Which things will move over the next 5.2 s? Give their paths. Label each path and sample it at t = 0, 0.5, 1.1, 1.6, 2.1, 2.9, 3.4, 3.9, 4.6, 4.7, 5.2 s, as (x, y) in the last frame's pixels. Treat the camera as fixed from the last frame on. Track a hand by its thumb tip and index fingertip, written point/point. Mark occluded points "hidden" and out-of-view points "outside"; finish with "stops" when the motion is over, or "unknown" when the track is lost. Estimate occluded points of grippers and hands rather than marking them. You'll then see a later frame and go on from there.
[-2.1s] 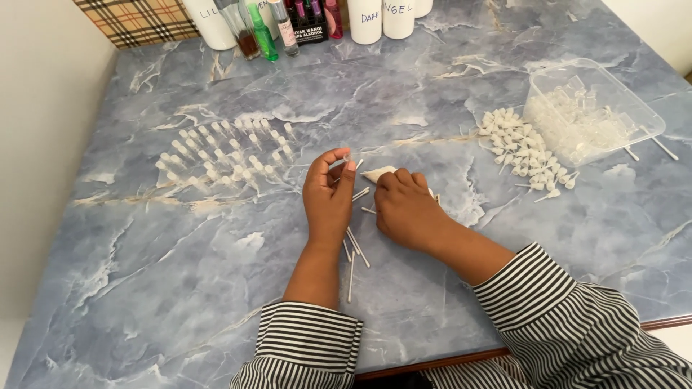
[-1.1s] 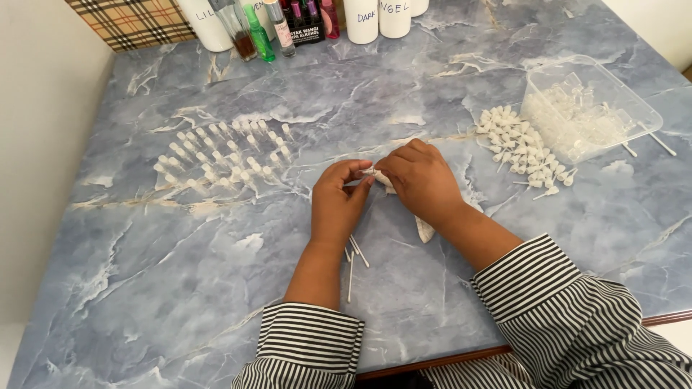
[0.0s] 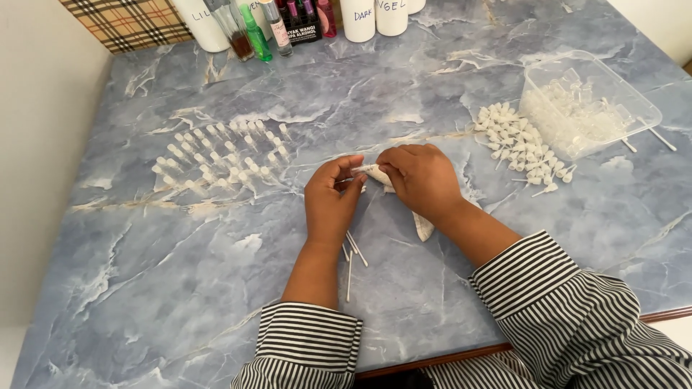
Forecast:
small clear vial: (349, 175) (346, 176) (347, 177) (346, 178) (348, 177) (347, 177) (347, 177) (337, 166) (340, 167) (339, 167) (376, 167)
cream cloth: (401, 193) (401, 193) (401, 193) (401, 193) (401, 193) (401, 193) (401, 193) (401, 193) (404, 197) (405, 205) (410, 206)
white cotton swab: (370, 169) (369, 172) (370, 174) (370, 176) (371, 175) (370, 175) (371, 175) (376, 177) (380, 225) stops
left hand: (364, 178)/(361, 159) (362, 178)/(359, 159) (363, 179)/(359, 162) (363, 179)/(360, 162) (365, 179)/(360, 162) (364, 179)/(361, 163) (364, 179)/(361, 162) (347, 170)/(338, 154) (347, 169)/(341, 155) (347, 168)/(340, 155) (376, 176)/(371, 164)
right hand: (381, 164)/(382, 164) (383, 171)/(382, 172) (381, 170)/(382, 173) (382, 172)/(382, 173) (382, 172)/(384, 172) (385, 172)/(386, 174) (385, 173)/(385, 173) (388, 174)/(390, 173) (386, 180)/(390, 174) (383, 189)/(385, 184) (375, 174)/(370, 156)

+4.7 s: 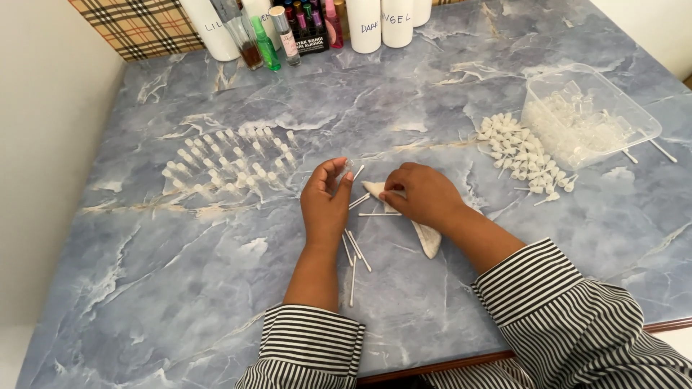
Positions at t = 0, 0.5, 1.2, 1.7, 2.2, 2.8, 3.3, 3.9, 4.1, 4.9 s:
small clear vial: (344, 173) (380, 174) (378, 167) (380, 169) (385, 166) hidden hidden hidden hidden hidden
white spray nozzle cap: hidden hidden hidden hidden hidden hidden hidden hidden (495, 150) (443, 143)
left hand: (351, 174)/(345, 161) (380, 182)/(375, 171) (376, 181)/(376, 162) (376, 185)/(376, 163) (378, 179)/(373, 160) (481, 195)/(489, 171) (500, 165)/(496, 152) (496, 161)/(500, 153) (499, 153)/(505, 145) (446, 145)/(434, 134)
right hand: (386, 195)/(388, 190) (378, 180)/(374, 163) (385, 171)/(385, 160) (388, 174)/(387, 158) (397, 171)/(397, 155) (506, 148)/(502, 140) (513, 161)/(500, 153) (508, 156)/(499, 146) (509, 150)/(501, 141) (450, 153)/(447, 136)

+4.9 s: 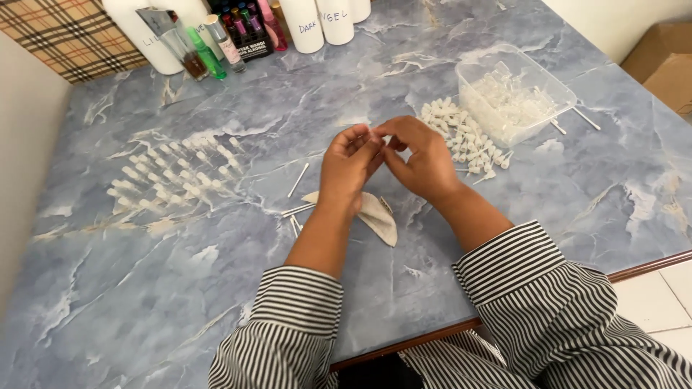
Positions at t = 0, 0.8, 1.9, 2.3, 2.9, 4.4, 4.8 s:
white spray nozzle cap: (374, 136) (276, 175) (275, 178) (279, 178) (280, 179) (313, 187) (318, 194)
cream cloth: (370, 213) hidden hidden hidden hidden (349, 202) (346, 215)
white cotton swab: (297, 180) (292, 185) (296, 183) (297, 183) (298, 184) (308, 224) (308, 224)
left hand: (378, 138)/(368, 128) (279, 177)/(274, 169) (276, 177)/(274, 173) (277, 176)/(277, 174) (280, 178)/(278, 175) (312, 191)/(310, 181) (328, 198)/(322, 189)
right hand: (381, 145)/(374, 130) (309, 186)/(302, 181) (303, 183)/(312, 184) (304, 183)/(311, 184) (304, 185)/(314, 185) (348, 171)/(346, 164) (331, 193)/(329, 186)

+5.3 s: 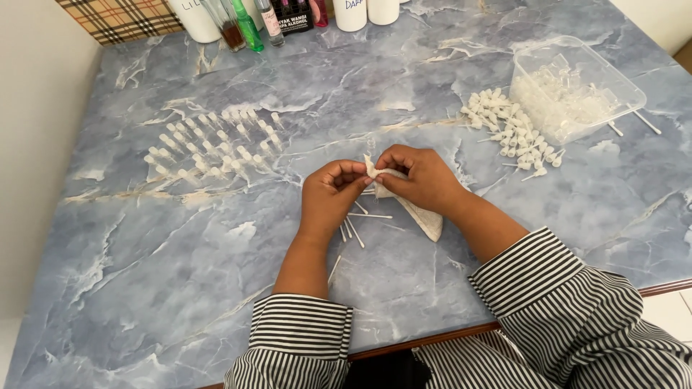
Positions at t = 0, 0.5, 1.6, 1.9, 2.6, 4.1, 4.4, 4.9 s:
small clear vial: (371, 145) (371, 145) (374, 121) (374, 114) (371, 142) (371, 141) (361, 139) (359, 145)
white spray nozzle cap: (368, 174) (368, 174) (363, 144) (362, 136) (362, 140) (372, 130) (365, 129) (370, 139)
left hand: (372, 178)/(365, 166) (372, 178)/(365, 167) (365, 161)/(360, 139) (365, 145)/(361, 125) (372, 158)/(369, 145) (372, 148)/(374, 132) (366, 147)/(359, 125) (367, 149)/(362, 131)
right hand: (382, 178)/(380, 170) (382, 177)/(381, 169) (367, 156)/(367, 162) (378, 121)/(375, 105) (370, 145)/(368, 140) (368, 158)/(374, 129) (371, 150)/(369, 120) (369, 148)/(367, 139)

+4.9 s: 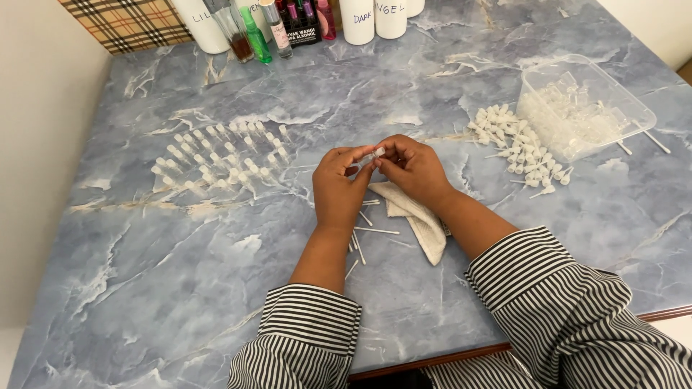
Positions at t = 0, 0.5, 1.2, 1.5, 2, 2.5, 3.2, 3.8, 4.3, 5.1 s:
small clear vial: (368, 159) (369, 151) (371, 161) (370, 160) (372, 157) (371, 157) (326, 134) (242, 135) hidden hidden
white spray nozzle cap: (379, 152) (368, 139) (375, 157) (374, 151) (373, 148) (375, 150) (329, 125) (239, 126) hidden hidden
left hand: (376, 163)/(371, 145) (368, 159)/(366, 140) (372, 164)/(371, 141) (372, 163)/(366, 138) (374, 165)/(367, 140) (373, 164)/(367, 142) (328, 146)/(318, 119) (232, 151)/(228, 125) (232, 167)/(229, 135) (236, 170)/(234, 140)
right hand: (378, 161)/(376, 152) (377, 158)/(375, 149) (379, 162)/(375, 153) (379, 162)/(377, 151) (377, 163)/(371, 141) (376, 160)/(373, 151) (331, 137)/(330, 127) (248, 139)/(245, 132) (259, 145)/(250, 145) (259, 154)/(264, 144)

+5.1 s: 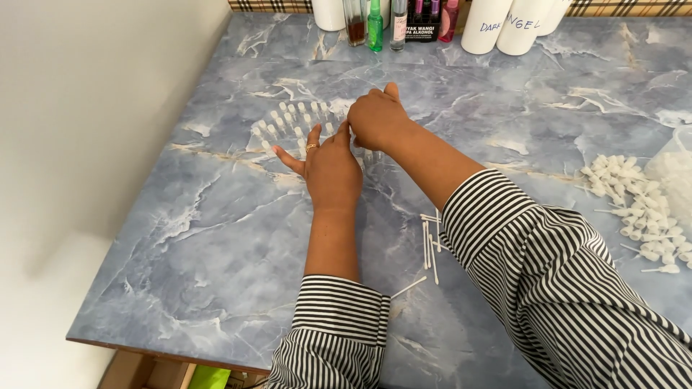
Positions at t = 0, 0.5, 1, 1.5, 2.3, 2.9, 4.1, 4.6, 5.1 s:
left hand: (338, 154)/(344, 123) (337, 152)/(345, 119) (401, 137)/(417, 131) (474, 204)/(486, 195) (478, 202)/(488, 194) (479, 203)/(490, 194) outside outside outside
right hand: (359, 142)/(366, 134) (359, 143)/(365, 134) (407, 132)/(410, 130) (487, 201)/(480, 197) (481, 198)/(484, 192) (483, 199)/(485, 193) outside outside outside

